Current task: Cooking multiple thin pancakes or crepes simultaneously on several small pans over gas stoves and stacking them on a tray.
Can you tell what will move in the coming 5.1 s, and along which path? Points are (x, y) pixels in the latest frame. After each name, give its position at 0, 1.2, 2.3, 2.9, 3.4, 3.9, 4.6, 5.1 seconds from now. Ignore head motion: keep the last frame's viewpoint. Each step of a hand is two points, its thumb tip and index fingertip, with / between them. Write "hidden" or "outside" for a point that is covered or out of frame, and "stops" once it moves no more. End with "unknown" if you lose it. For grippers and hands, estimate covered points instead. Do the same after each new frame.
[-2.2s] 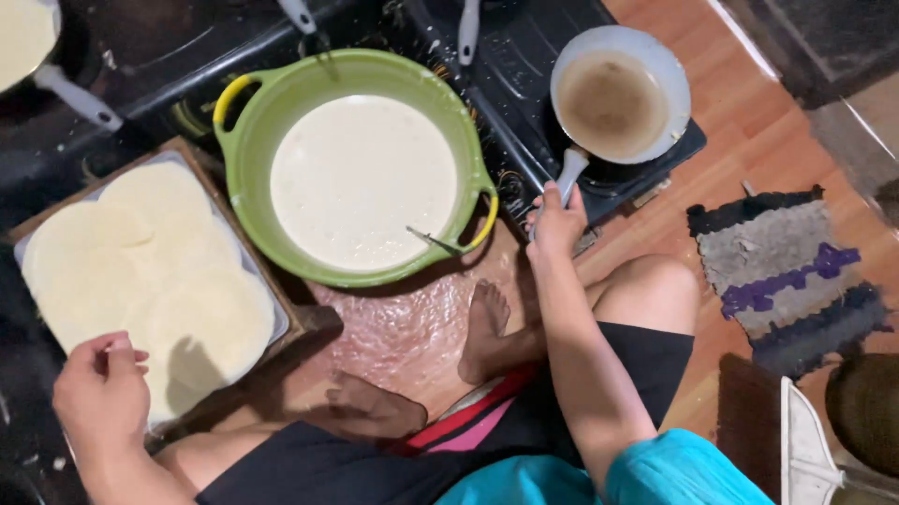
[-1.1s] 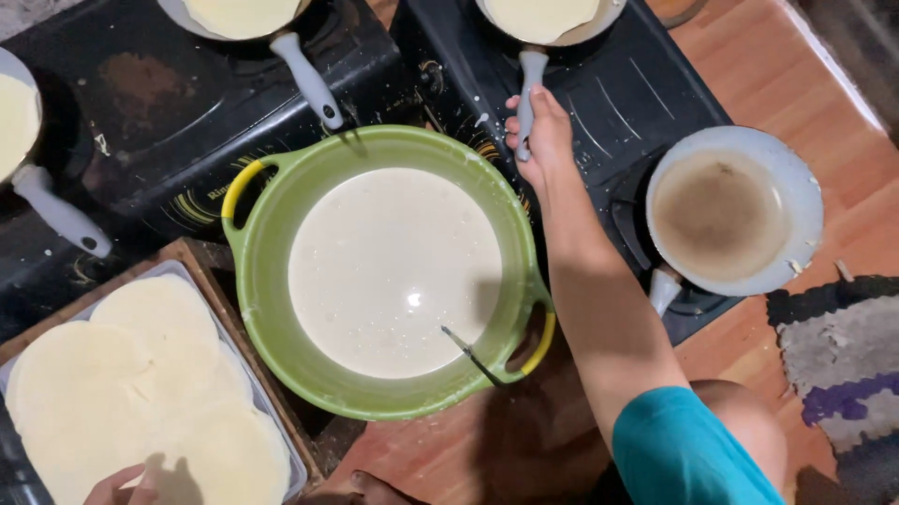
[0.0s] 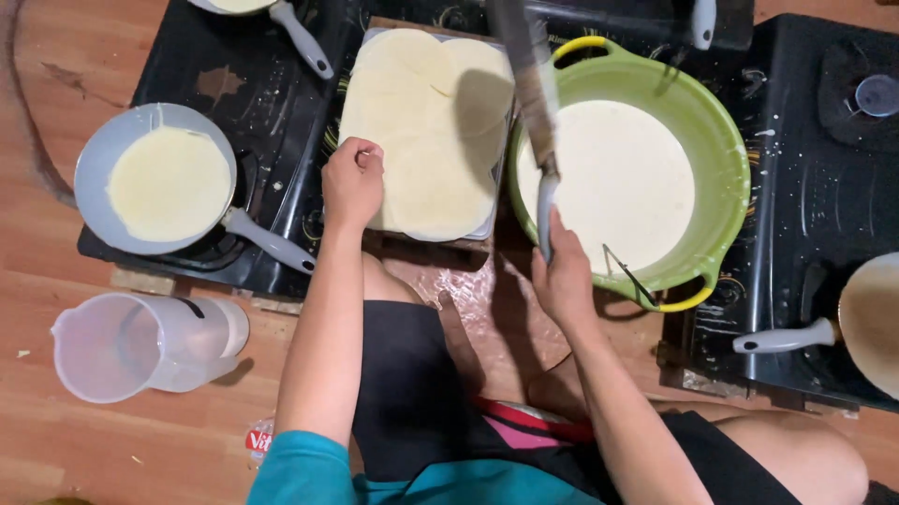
grey frying pan with browned centre: (525, 77) outside (811, 49) stops
grey frying pan with dark brown centre: (702, 21) (702, 21) outside (463, 45) outside outside outside outside
thin round crepe: hidden hidden outside (460, 92) stops
left hand: (374, 158)/(380, 157) (411, 171)/(411, 166) (420, 129)/(422, 133) (377, 132)/(384, 134) (404, 108)/(409, 106) (427, 107)/(430, 100) (433, 109)/(439, 97) (406, 122)/(413, 123)
right hand: (536, 254)/(553, 210) (866, 144)/(881, 144) (654, 135)/(638, 121) (549, 174)/(546, 135) (683, 46)/(701, 16) outside outside (554, 3)/(531, 6)

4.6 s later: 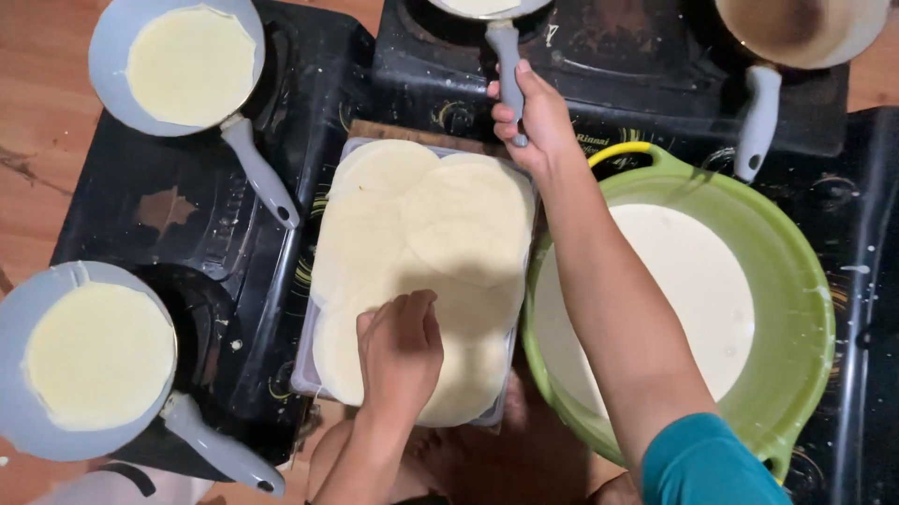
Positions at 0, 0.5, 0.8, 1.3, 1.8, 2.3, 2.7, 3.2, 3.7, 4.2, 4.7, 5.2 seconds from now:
blue-grey frying pan: (489, 6) (540, 53) (542, 140) (413, 188) outside outside outside stops
blue-grey frying pan: (177, 59) (177, 59) (177, 59) (177, 59) (177, 59) (177, 59) (177, 59) (269, 122) (360, 165) (409, 35) (218, 51) (223, 90)
blue-grey frying pan: (81, 361) (81, 361) (81, 361) (81, 361) (81, 361) (81, 361) (81, 361) (81, 361) (81, 361) (81, 361) (81, 361) (75, 314)
thin round crepe: (485, 4) (535, 28) (547, 97) (411, 193) (411, 193) (411, 193) hidden hidden hidden hidden hidden hidden
thin round crepe: (191, 66) (191, 66) (191, 66) (191, 66) (191, 66) (191, 66) (191, 66) (251, 134) (332, 234) (332, 234) hidden hidden
left hand: (426, 313)/(434, 298) (391, 316)/(401, 309) (336, 360)/(342, 352) (329, 386)/(338, 378) (360, 350)/(371, 341) (340, 312)/(350, 303) (271, 309)/(255, 290) (235, 339)/(217, 327) (196, 418)/(172, 411) (194, 409)/(173, 399) (229, 372)/(224, 353) (241, 387)/(234, 365)
right hand: (524, 66)/(504, 67) (592, 196)/(559, 184) (594, 303)/(569, 281) (507, 380)/(518, 339) (538, 104)/(531, 99) (454, 59)/(468, 27) (263, 144)/(256, 141) (364, 265)/(349, 251) (492, 360)/(480, 312) (445, 216)/(441, 180) (266, 139)/(271, 137) (253, 396)/(251, 384)

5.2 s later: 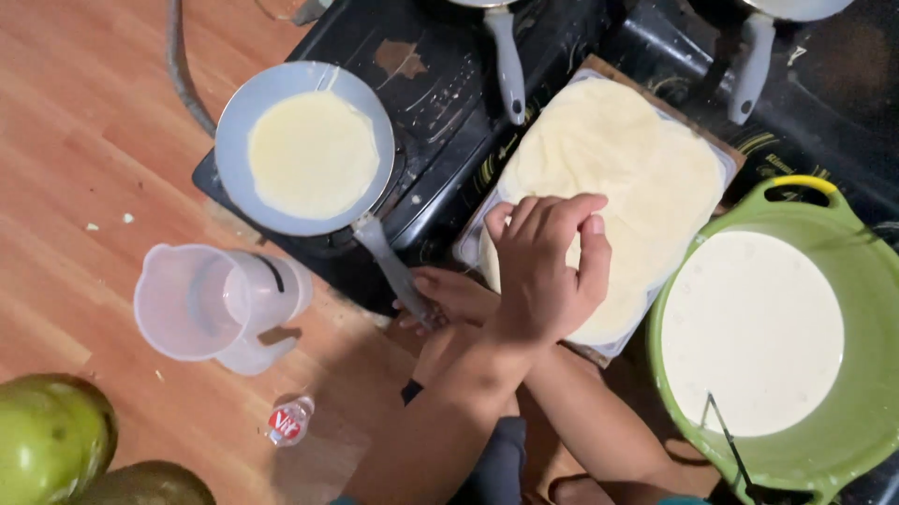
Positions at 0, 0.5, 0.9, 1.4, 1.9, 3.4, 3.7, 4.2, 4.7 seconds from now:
blue-grey frying pan: (305, 149) (309, 175) (441, 229) (700, 327) (744, 292) (421, 374) stops
long-handled metal ladle: (728, 442) (728, 442) (728, 442) (728, 442) (728, 442) (728, 442) (728, 442) (771, 482) outside
thin round crepe: (313, 154) (318, 178) (422, 214) (701, 338) (761, 283) hidden hidden hidden hidden
left hand: (597, 218)/(608, 198) (657, 330)/(675, 323) (527, 366)/(537, 355) (506, 373)/(519, 372) (499, 345)/(509, 342) (678, 362)/(701, 357) (693, 362)/(702, 363) outside outside
right hand: (423, 274)/(410, 267) (414, 273)/(405, 259) (538, 381)/(525, 348) (677, 475)/(676, 429) (675, 445)/(702, 399) (477, 383)/(469, 358) outside outside outside

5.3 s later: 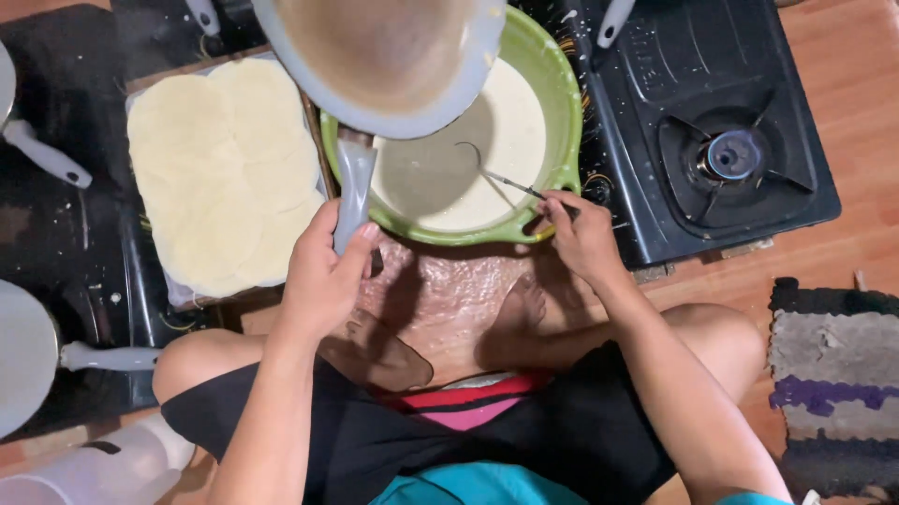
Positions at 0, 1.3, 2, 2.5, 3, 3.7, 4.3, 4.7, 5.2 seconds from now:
grey frying pan with browned centre: (379, 49) (461, 104) (419, 186) (383, 188) (431, 151) (766, 108) (812, 153) (803, 170) (803, 170)
grey frying pan with browned centre: (615, 21) (615, 21) (615, 21) (615, 21) (615, 21) (615, 21) (615, 21) outside (548, 27)
long-handled metal ladle: (517, 187) (590, 147) (616, 214) (732, 163) (898, 12) (576, 247) (565, 208) (558, 232) (572, 167)
left hand: (374, 226)/(378, 214) (437, 281)/(447, 255) (382, 251)/(388, 266) (348, 330)/(368, 322) (351, 384)/(375, 357) (612, 258)/(612, 245) (712, 214)/(686, 216) outside/(705, 16) (587, 64)/(594, 50)
right hand: (552, 206)/(541, 196) (703, 314)/(700, 287) (756, 413)/(757, 397) (845, 415)/(873, 396) outside (616, 319)/(614, 295) (616, 291)/(611, 270) (610, 296)/(597, 288) (609, 245)/(607, 215)

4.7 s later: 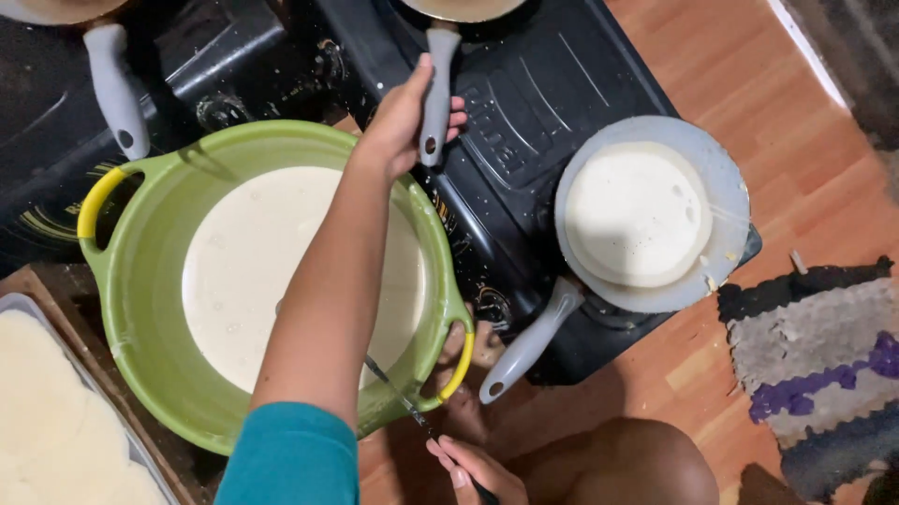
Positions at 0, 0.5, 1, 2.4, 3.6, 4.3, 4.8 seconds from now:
grey frying pan with browned centre: (461, 7) (101, 335) outside outside hidden hidden (339, 43)
long-handled metal ladle: (389, 384) (336, 365) (338, 362) outside hidden (348, 458) (387, 445)
left hand: (424, 58)/(453, 89) (219, 348)/(236, 305) outside outside outside outside/(207, 485) (451, 121)/(449, 119)
right hand: (455, 469)/(447, 446) (409, 456)/(393, 421) (401, 353)/(383, 354) outside unknown

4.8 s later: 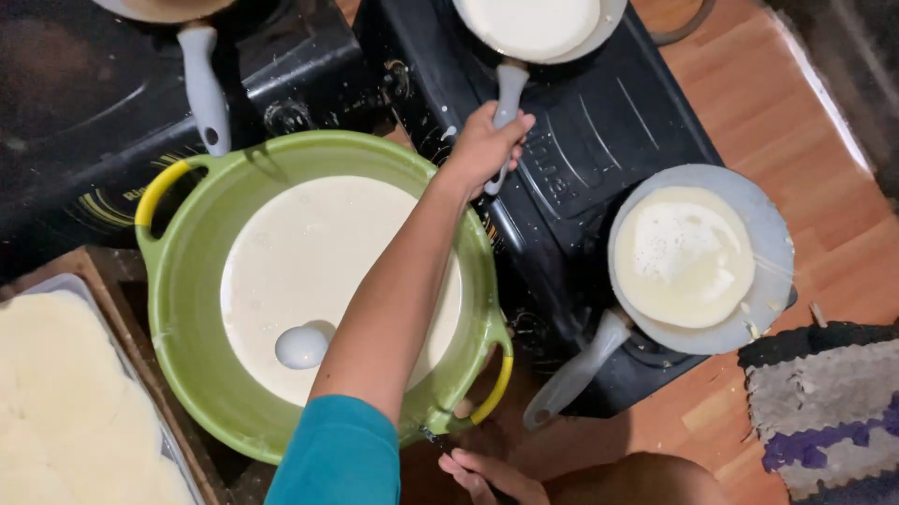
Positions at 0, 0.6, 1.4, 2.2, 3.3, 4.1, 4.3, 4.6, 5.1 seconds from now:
grey frying pan with browned centre: (541, 21) outside stops
grey frying pan with dark brown centre: (166, 7) (192, 62) (146, 304) (227, 338) (300, 399) (343, 454) (348, 459) (335, 467) (356, 472)
long-handled metal ladle: (421, 428) (397, 382) (400, 436) (368, 484) outside outside outside outside outside
left hand: (526, 122)/(523, 120) (149, 67)/(179, 95) outside outside outside outside outside outside outside
right hand: (471, 479)/(460, 462) (476, 483)/(466, 454) (460, 451)/(441, 442) outside/(460, 497) outside outside outside outside outside

